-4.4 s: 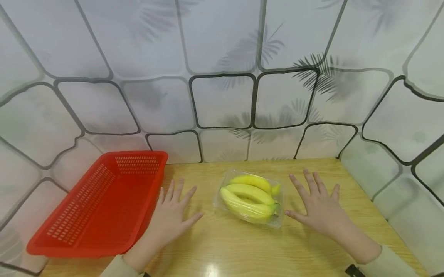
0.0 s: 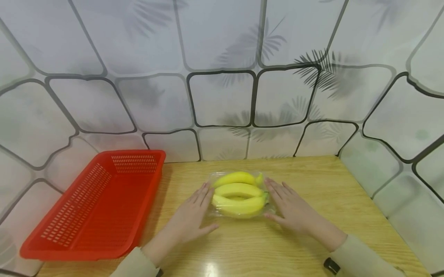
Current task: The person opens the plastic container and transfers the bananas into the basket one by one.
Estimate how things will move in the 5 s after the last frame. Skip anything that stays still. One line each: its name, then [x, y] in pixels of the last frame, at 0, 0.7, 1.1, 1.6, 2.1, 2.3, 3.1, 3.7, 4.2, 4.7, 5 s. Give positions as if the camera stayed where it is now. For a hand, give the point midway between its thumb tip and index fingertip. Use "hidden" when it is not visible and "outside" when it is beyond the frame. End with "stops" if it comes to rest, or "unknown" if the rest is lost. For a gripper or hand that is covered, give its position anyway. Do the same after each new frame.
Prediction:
clear plastic container with bananas: [239, 195] [234, 196] [232, 197] [231, 198] stops
right hand: [264, 197] [260, 198] [258, 200] [256, 201] [255, 202] [255, 201] [255, 203] [253, 203] [250, 203] [241, 206] [237, 207]

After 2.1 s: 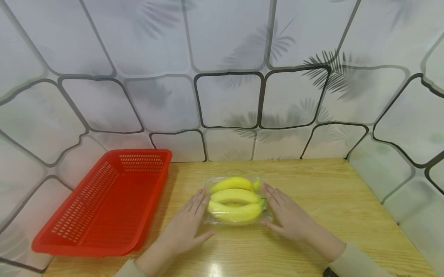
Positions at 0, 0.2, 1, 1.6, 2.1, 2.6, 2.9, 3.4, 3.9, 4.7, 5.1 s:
left hand: [212, 213] [212, 212] [210, 209] [204, 205] [198, 204] [188, 201] [183, 201] [182, 202] [190, 208] [194, 211] [197, 212]
right hand: [261, 203] [261, 203] [261, 205] [259, 205] [255, 205] [246, 208] [243, 208] [231, 209] [220, 211] [208, 212] [203, 212]

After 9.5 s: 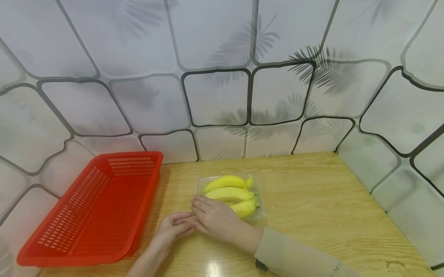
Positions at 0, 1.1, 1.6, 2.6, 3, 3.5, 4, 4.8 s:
left hand: [194, 217] [194, 218] [194, 218] [195, 217] [197, 221] [206, 229] [213, 234] [228, 236]
right hand: [192, 214] [192, 215] [192, 215] [193, 214] [198, 213] [207, 210] [218, 207] [235, 201]

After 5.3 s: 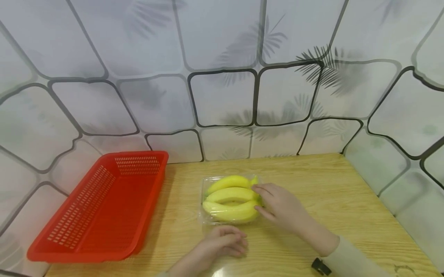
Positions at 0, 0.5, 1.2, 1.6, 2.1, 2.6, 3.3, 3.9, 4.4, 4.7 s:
left hand: [244, 236] [251, 235] [257, 231] [260, 229] [263, 225] [264, 223] stops
right hand: [253, 197] [263, 195] [267, 198] [268, 200] [268, 202] [267, 203] stops

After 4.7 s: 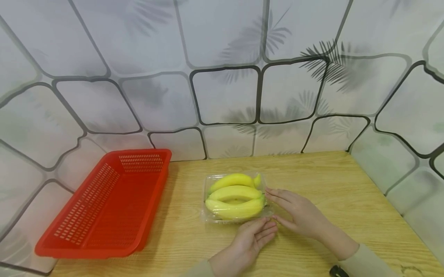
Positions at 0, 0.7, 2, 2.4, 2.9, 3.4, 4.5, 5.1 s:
right hand: [267, 204] [265, 208] [265, 206] [266, 206] [265, 206] [265, 206] [265, 196] [265, 184]

